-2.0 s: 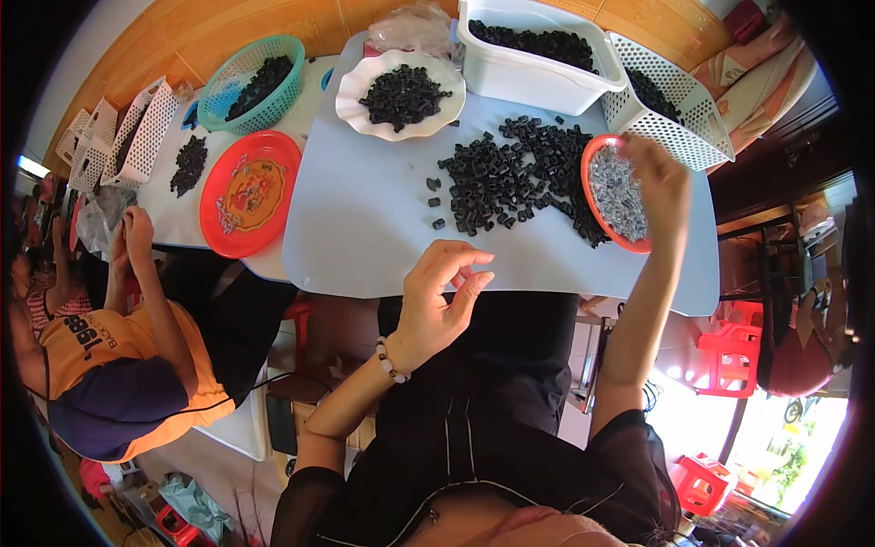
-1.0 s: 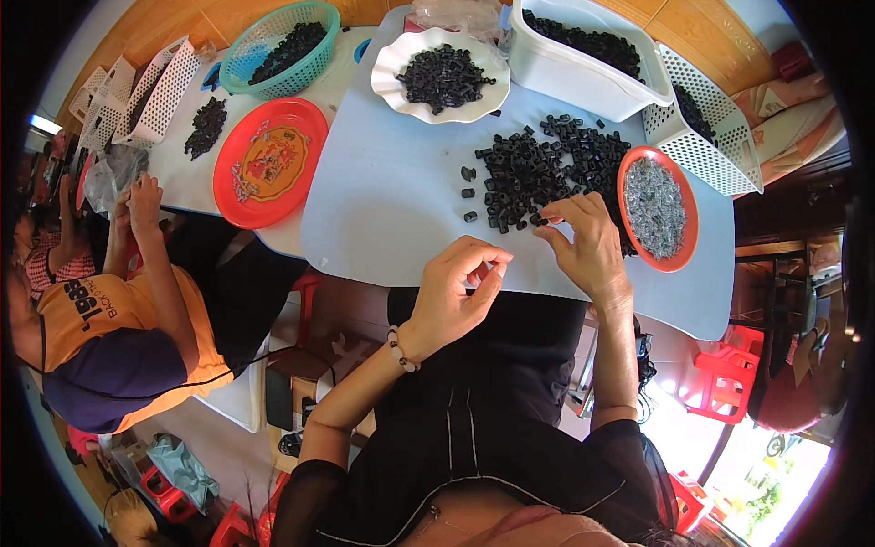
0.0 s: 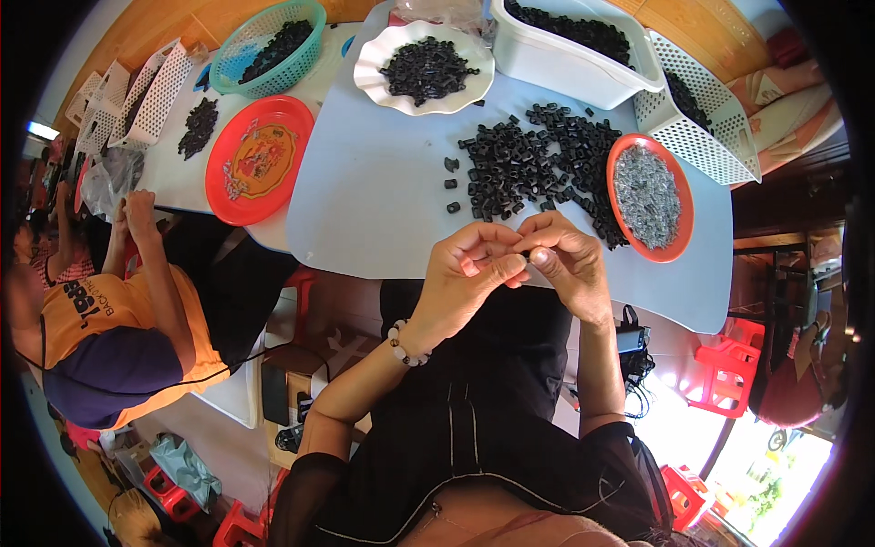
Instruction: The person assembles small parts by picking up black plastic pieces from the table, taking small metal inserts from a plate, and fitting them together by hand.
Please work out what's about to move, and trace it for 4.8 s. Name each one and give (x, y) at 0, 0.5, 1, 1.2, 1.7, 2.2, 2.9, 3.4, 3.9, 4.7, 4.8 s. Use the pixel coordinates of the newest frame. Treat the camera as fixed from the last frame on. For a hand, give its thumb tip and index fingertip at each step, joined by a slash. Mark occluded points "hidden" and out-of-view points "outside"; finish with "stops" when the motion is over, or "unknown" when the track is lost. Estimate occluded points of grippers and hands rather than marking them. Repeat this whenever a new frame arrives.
small metal insert: hidden hidden hidden hidden (661, 188) (661, 182) (656, 195) (659, 196) (656, 203) (639, 236) (634, 239)
left hand: (519, 261)/(523, 238) (504, 258)/(513, 249) (521, 258)/(528, 248) (526, 261)/(532, 251) (534, 260)/(540, 250) (581, 221)/(586, 213) (644, 208)/(647, 202) (648, 200)/(644, 198) (652, 198)/(646, 196) (621, 239)/(618, 212) (613, 245)/(611, 216)
right hand: (528, 253)/(517, 248) (662, 194)/(662, 186) (655, 197)/(660, 196) (654, 203)/(660, 201) (670, 185)/(667, 180) (669, 189)/(663, 178) (662, 203)/(660, 191) (667, 199)/(661, 200) (662, 207)/(662, 203) (647, 234)/(646, 230) (642, 241)/(642, 236)

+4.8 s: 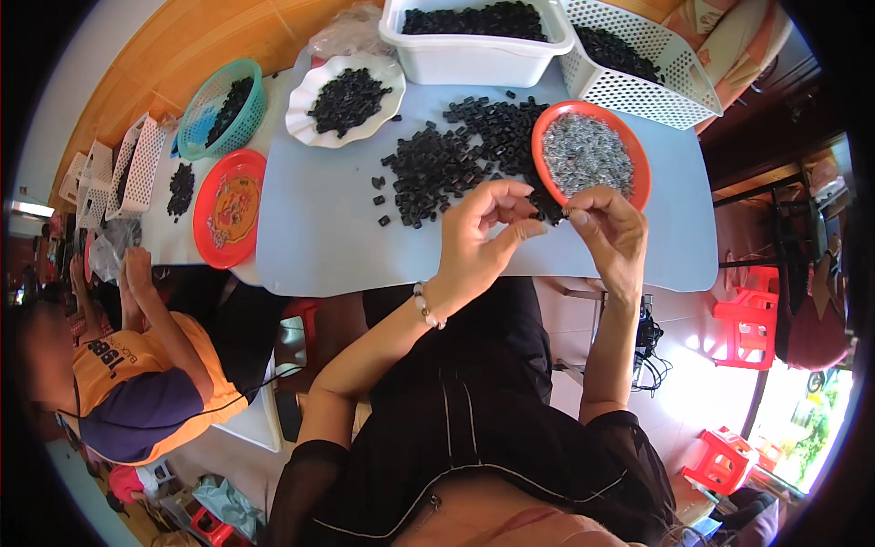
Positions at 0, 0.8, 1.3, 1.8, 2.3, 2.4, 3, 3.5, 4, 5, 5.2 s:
small black plastic piece: hidden (484, 259) (456, 264) (452, 261) (460, 257) (462, 259) (471, 277) (468, 279) (471, 273) (475, 287) (470, 287)
small metal insert: (563, 211) (486, 255) (456, 263) (453, 261) (462, 257) (465, 259) hidden hidden hidden hidden hidden
small black plastic piece: hidden hidden hidden (478, 186) (501, 228) (494, 245) (482, 277) (479, 277) (480, 271) (485, 290) (483, 289)
left hand: (540, 221)/(531, 193) (488, 266)/(473, 238) (458, 274)/(448, 254) (455, 271)/(448, 256) (462, 267)/(456, 250) (463, 267)/(457, 251) (469, 280)/(464, 267) (464, 281)/(464, 268) (473, 282)/(467, 268) (473, 292)/(467, 281) (473, 292)/(464, 281)
right hand: (572, 210)/(573, 205) (502, 268)/(493, 255) (499, 217)/(492, 203) (488, 189)/(483, 181) (508, 225)/(496, 217) (505, 236)/(493, 232) (489, 269)/(488, 269) (480, 270)/(481, 270) (486, 272)/(486, 265) (486, 281)/(491, 283) (483, 281)/(488, 284)

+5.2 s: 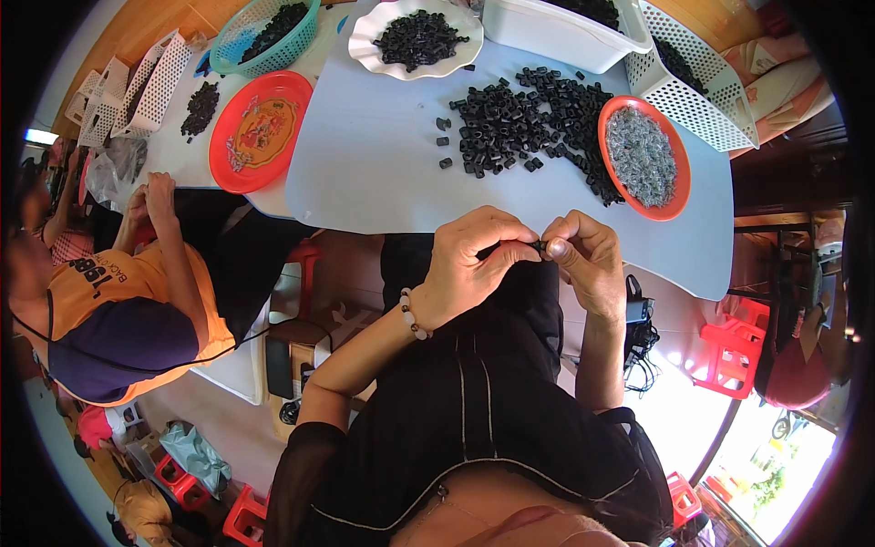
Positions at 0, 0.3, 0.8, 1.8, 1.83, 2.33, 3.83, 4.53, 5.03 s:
small black plastic piece: (535, 245) (531, 252) (528, 246) (523, 241) (524, 241) (527, 243) (515, 257) (510, 232) (480, 198)
small black plastic piece: (544, 250) (538, 253) (535, 246) (535, 244) (535, 243) (538, 245) (521, 257) (518, 232) hidden
left hand: (534, 251)/(532, 237) (522, 252)/(530, 243) (519, 251)/(521, 241) (526, 252)/(523, 236) (526, 252)/(523, 235) (517, 250)/(519, 234) (502, 255)/(513, 247) (507, 236)/(505, 224) (484, 208)/(477, 198)
right hand: (549, 242)/(548, 246) (542, 248)/(544, 254) (539, 242)/(542, 245) (539, 243)/(537, 236) (540, 241)/(539, 235) (544, 245)/(543, 237) (523, 256)/(526, 256) (520, 234)/(522, 236) (529, 152)/(533, 128)

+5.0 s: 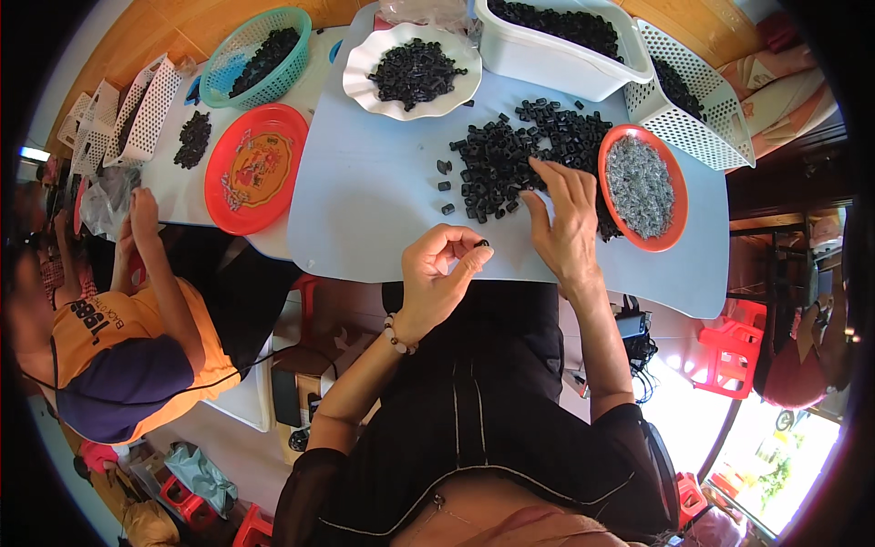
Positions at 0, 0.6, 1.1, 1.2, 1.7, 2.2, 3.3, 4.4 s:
small black plastic piece: (483, 243) (487, 242) (484, 243) (485, 242) (486, 243) (485, 243) (516, 266) (525, 286)
small metal insert: (484, 243) (488, 242) (486, 243) (486, 242) (488, 243) (486, 243) (520, 266) hidden
small black plastic piece: hidden hidden hidden hidden hidden (541, 187) (535, 263) (532, 290)
left hand: (487, 254)/(479, 244) (490, 252)/(485, 241) (491, 253)/(484, 242) (491, 252)/(484, 242) (492, 252)/(485, 241) (491, 252)/(485, 241) (515, 274)/(511, 259) (515, 290)/(515, 282)
right hand: (529, 192)/(534, 169) (550, 201)/(545, 180) (560, 202)/(558, 190) (549, 200)/(547, 188) (545, 195)/(542, 189) (547, 182)/(549, 178) (546, 252)/(535, 257) (537, 282)/(535, 286)

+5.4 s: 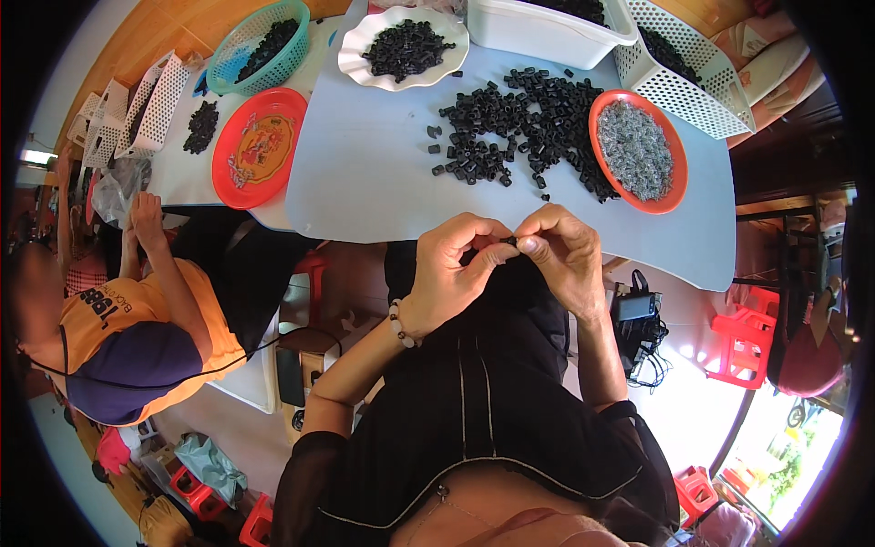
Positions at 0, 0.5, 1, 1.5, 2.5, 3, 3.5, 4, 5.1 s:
small black plastic piece: (507, 241) (510, 251) (515, 246) (522, 249) (517, 244) (514, 242) hidden hidden (489, 223)
small metal insert: hidden hidden (518, 246) hidden hidden hidden hidden hidden (490, 223)
small black plastic piece: (514, 242) (518, 254) (542, 232) (533, 250) (524, 244) (519, 241) hidden hidden (519, 194)
left hand: (511, 247)/(504, 236) (511, 255)/(511, 241) (516, 255)/(516, 243) (510, 256)/(511, 242) (503, 259)/(506, 251) (509, 244)/(510, 229) (506, 252)/(506, 238) (498, 243)/(496, 230) (491, 230)/(490, 217)
right hand: (518, 238)/(519, 230) (521, 260)/(522, 244) (541, 239)/(545, 224) (542, 249)/(538, 246) (513, 258)/(520, 259) (523, 240)/(519, 237) (526, 249)/(493, 242) (507, 236)/(487, 231) (566, 198)/(569, 184)

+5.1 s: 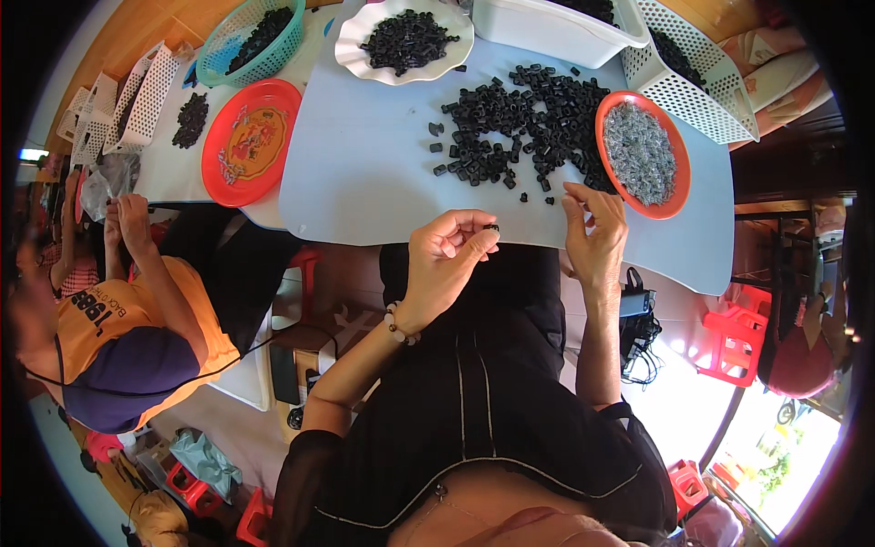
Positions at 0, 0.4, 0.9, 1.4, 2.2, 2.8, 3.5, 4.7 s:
small black plastic piece: (492, 227) (500, 232) (517, 251) (517, 265) (513, 270) (517, 286) (509, 260) (514, 271)
small black plastic piece: (550, 200) (554, 195) (532, 257) (528, 271) (524, 277) (522, 290) (516, 267) (526, 278)
left hand: (495, 234)/(493, 220) (502, 242)/(499, 225) (518, 264)/(512, 242) (518, 276)/(512, 259) (517, 281)/(512, 263) (512, 286)/(511, 278) (510, 269)/(505, 257) (513, 283)/(508, 267)
right hand: (569, 201)/(573, 187) (559, 202)/(562, 194) (538, 261)/(538, 249) (535, 271)/(536, 269) (532, 275)/(536, 275) (521, 286)/(530, 287) (521, 261)/(522, 259) (539, 274)/(534, 274)

